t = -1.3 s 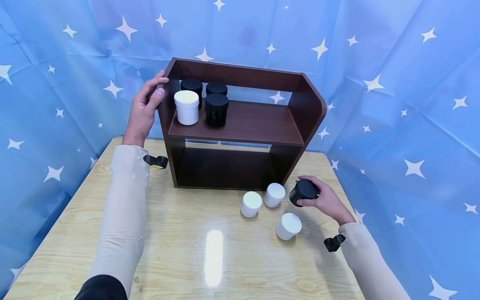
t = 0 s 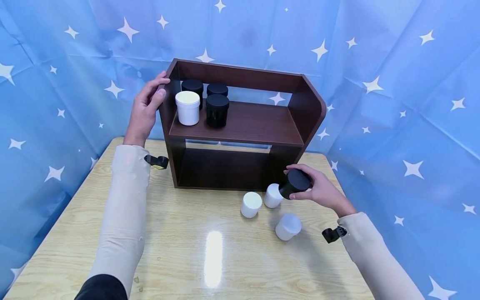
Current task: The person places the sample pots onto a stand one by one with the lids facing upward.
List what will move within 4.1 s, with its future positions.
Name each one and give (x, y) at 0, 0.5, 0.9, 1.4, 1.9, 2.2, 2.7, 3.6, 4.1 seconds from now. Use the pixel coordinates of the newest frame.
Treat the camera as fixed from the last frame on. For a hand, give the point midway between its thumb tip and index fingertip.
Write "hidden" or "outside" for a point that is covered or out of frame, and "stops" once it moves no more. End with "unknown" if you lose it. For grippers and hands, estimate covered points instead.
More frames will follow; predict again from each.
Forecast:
black sample pot: (295, 183) (292, 172) (291, 163) (295, 148) (292, 137) (289, 132) (286, 125) (278, 113) (278, 108)
right hand: (294, 182) (291, 171) (291, 160) (294, 143) (293, 132) (291, 126) (291, 116) (286, 106) (286, 101)

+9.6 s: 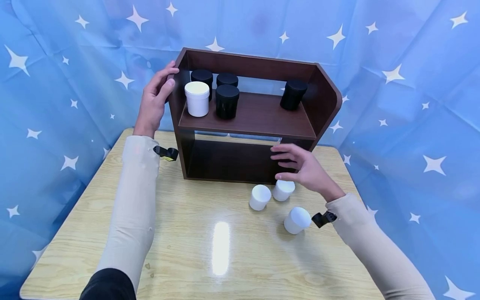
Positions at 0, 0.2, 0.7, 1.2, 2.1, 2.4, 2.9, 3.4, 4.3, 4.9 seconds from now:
right hand: (280, 161) (273, 169) (266, 180) (263, 185) (261, 193) (262, 195) (262, 196) (261, 196) (264, 194) (265, 192)

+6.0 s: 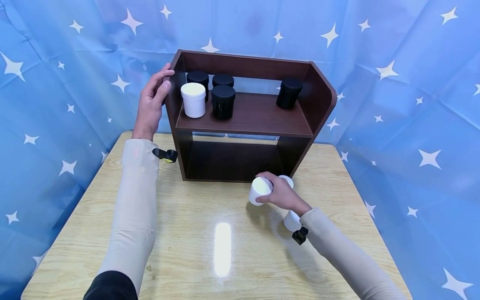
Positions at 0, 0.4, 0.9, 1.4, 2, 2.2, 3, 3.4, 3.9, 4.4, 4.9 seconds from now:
white sample pot: (260, 191) (259, 190) (258, 187) (257, 186) (256, 182) (256, 181) (258, 174) (258, 168) (261, 157) (265, 139) (268, 128)
right hand: (261, 189) (261, 188) (260, 185) (259, 184) (258, 181) (258, 180) (258, 172) (259, 166) (262, 154) (266, 135) (270, 123)

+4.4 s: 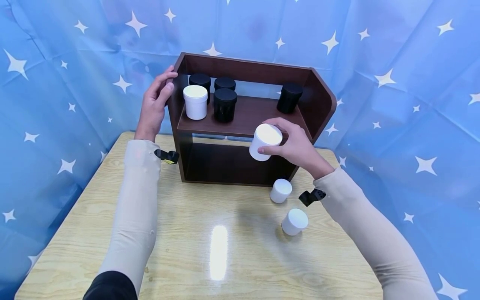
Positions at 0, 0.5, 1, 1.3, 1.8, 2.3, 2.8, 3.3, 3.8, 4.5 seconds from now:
white sample pot: (265, 142) (268, 131) (267, 119) (264, 115) (264, 110) (262, 106) (261, 101) (260, 98) (257, 95) (258, 94)
right hand: (267, 138) (271, 126) (271, 112) (267, 107) (267, 101) (267, 96) (267, 92) (267, 90) (264, 87) (267, 77)

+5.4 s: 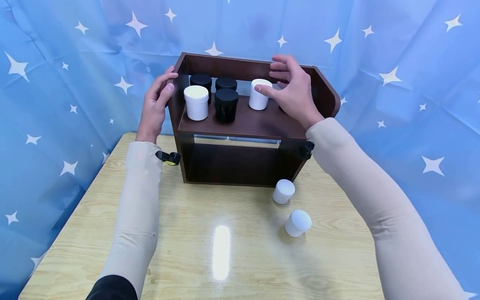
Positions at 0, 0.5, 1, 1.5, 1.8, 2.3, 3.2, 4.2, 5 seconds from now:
right hand: (270, 72) (267, 102) (273, 135) (276, 159) (274, 165) (276, 170) (287, 185) (297, 199) (297, 216)

